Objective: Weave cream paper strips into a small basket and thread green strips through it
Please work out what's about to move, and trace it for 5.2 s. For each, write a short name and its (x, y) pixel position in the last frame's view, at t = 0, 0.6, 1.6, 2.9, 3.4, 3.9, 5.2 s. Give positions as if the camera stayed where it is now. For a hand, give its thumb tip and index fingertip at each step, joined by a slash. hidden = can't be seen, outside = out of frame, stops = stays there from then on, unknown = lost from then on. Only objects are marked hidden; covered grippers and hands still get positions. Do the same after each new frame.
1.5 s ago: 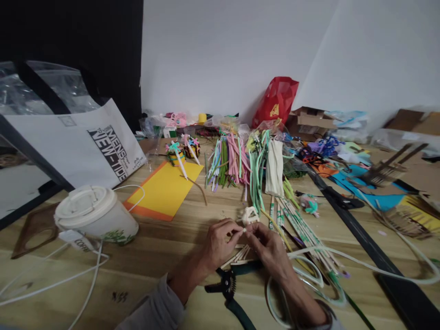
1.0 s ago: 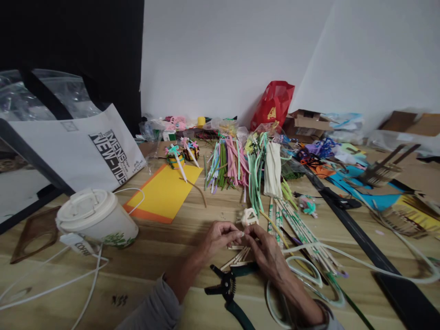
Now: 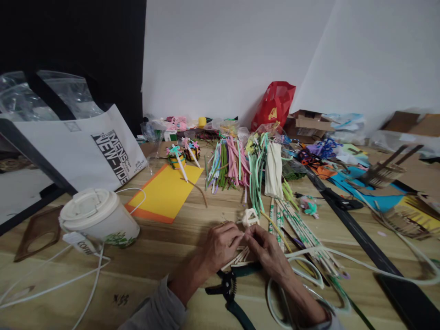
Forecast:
left hand: (241, 236)/(243, 245) (241, 237)/(243, 239) (242, 241)/(238, 235) (243, 238)/(244, 231) (240, 244)/(242, 251) (243, 235)/(240, 237) (245, 231)/(240, 235)

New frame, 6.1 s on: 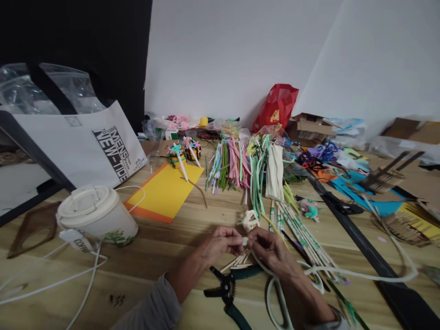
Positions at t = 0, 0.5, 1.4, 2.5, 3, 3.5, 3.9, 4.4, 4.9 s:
long cream strip with coiled end: (245, 241) (246, 244) (244, 246) (244, 240) (245, 241) (245, 253) (244, 246) (245, 237) (245, 236)
left hand: (245, 240)/(242, 246) (244, 244)/(241, 247) (248, 248)/(243, 244) (246, 241)/(240, 240) (246, 238)/(245, 241) (245, 255)/(246, 258) (245, 247)/(241, 250) (247, 237)/(242, 241) (246, 237)/(243, 240)
right hand: (248, 241)/(249, 249) (248, 246)/(251, 251) (248, 247)/(249, 249) (243, 244)/(246, 249) (246, 242)/(250, 248) (248, 256)/(249, 259) (249, 247)/(250, 250) (247, 239)/(250, 245) (247, 240)/(247, 243)

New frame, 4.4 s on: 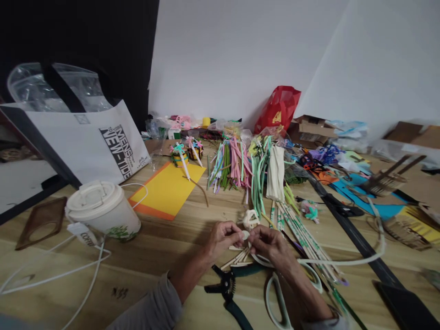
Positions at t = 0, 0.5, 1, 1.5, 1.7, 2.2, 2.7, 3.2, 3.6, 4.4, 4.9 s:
long cream strip with coiled end: (245, 235) (246, 234) (247, 234) (245, 243) (244, 249) (245, 242) (246, 233) (244, 244) (244, 247) (244, 232) (246, 234)
left hand: (248, 235)/(243, 239) (247, 235)/(243, 238) (248, 236)/(245, 239) (249, 240)/(246, 240) (248, 250)/(245, 248) (248, 243)/(245, 246) (246, 234)/(244, 237) (248, 246)/(248, 243) (243, 247)/(246, 253) (246, 232)/(243, 236) (248, 234)/(246, 239)
right hand: (248, 237)/(250, 244) (248, 238)/(248, 241) (248, 237)/(249, 242) (245, 244)/(249, 251) (244, 251)/(249, 256) (246, 244)/(249, 249) (247, 238)/(248, 244) (247, 247)/(250, 254) (247, 250)/(249, 255) (245, 238)/(247, 243) (248, 238)/(252, 245)

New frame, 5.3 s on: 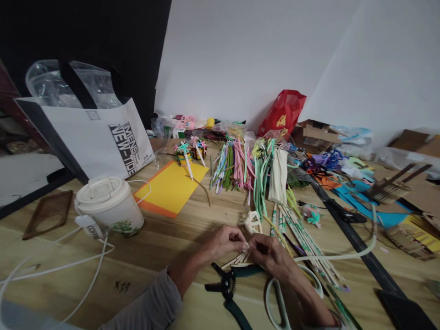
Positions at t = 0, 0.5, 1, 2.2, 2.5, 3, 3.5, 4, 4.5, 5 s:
long cream strip with coiled end: (247, 247) (240, 229) (245, 231) (245, 249) (244, 248) (245, 237) (245, 233) (247, 234) (245, 248) (247, 247)
left hand: (250, 249)/(246, 250) (243, 229)/(239, 233) (246, 230)/(241, 233) (251, 248)/(247, 251) (249, 246)/(244, 250) (248, 234)/(245, 239) (248, 230)/(243, 236) (250, 232)/(246, 238) (245, 247)/(248, 253) (244, 248)/(246, 254)
right hand: (249, 250)/(252, 257) (252, 242)/(254, 248) (247, 236)/(246, 241) (249, 251)/(251, 258) (246, 249)/(251, 256) (248, 239)/(251, 247) (247, 235)/(249, 243) (247, 235)/(250, 245) (247, 249)/(247, 257) (248, 251)/(250, 256)

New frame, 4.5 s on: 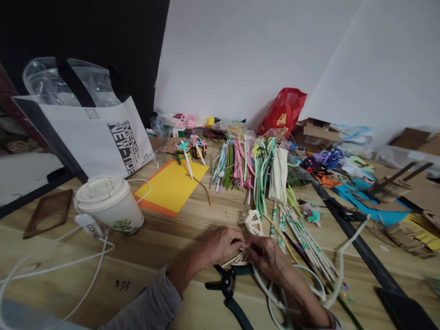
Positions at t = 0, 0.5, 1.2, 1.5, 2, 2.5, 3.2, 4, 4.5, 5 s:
long cream strip with coiled end: (245, 247) (247, 246) (245, 242) (242, 229) (245, 230) (246, 231) (244, 241) (242, 230) (244, 229) (246, 231)
left hand: (245, 246)/(248, 251) (244, 246)/(246, 253) (248, 240)/(242, 245) (244, 228)/(239, 233) (248, 229)/(244, 234) (247, 231)/(246, 235) (250, 242)/(246, 245) (243, 228)/(241, 234) (248, 227)/(244, 233) (248, 228)/(245, 237)
right hand: (247, 248)/(247, 255) (248, 250)/(250, 255) (245, 247)/(249, 251) (249, 237)/(251, 243) (247, 233)/(246, 238) (248, 232)/(250, 241) (247, 242)/(249, 248) (248, 237)/(249, 243) (247, 233)/(246, 240) (247, 232)/(249, 244)

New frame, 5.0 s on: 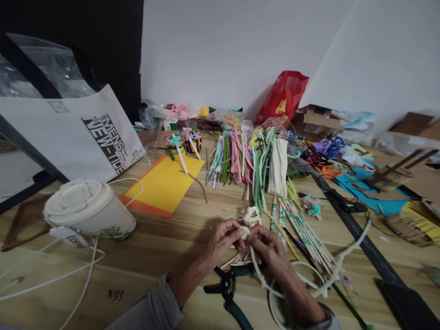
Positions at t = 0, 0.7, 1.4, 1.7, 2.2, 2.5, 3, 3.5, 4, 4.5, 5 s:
long cream strip with coiled end: (245, 233) (243, 250) (242, 232) (244, 233) (246, 238) (244, 239) (243, 234) (244, 234) (243, 243) (241, 233) (244, 232)
left hand: (247, 231)/(244, 238) (244, 251)/(243, 254) (245, 229)/(241, 233) (246, 231)/(242, 236) (245, 240)/(248, 242) (242, 240)/(244, 245) (246, 232)/(243, 236) (248, 233)/(245, 238) (244, 242)/(247, 249) (244, 229)/(242, 236) (246, 229)/(243, 234)
right hand: (246, 235)/(248, 245) (247, 252)/(248, 261) (245, 239)/(247, 246) (245, 237)/(243, 241) (247, 241)/(250, 250) (245, 243)/(248, 250) (246, 240)/(249, 243) (246, 237)/(248, 243) (245, 244)/(248, 251) (248, 239)/(250, 244) (245, 238)/(246, 239)

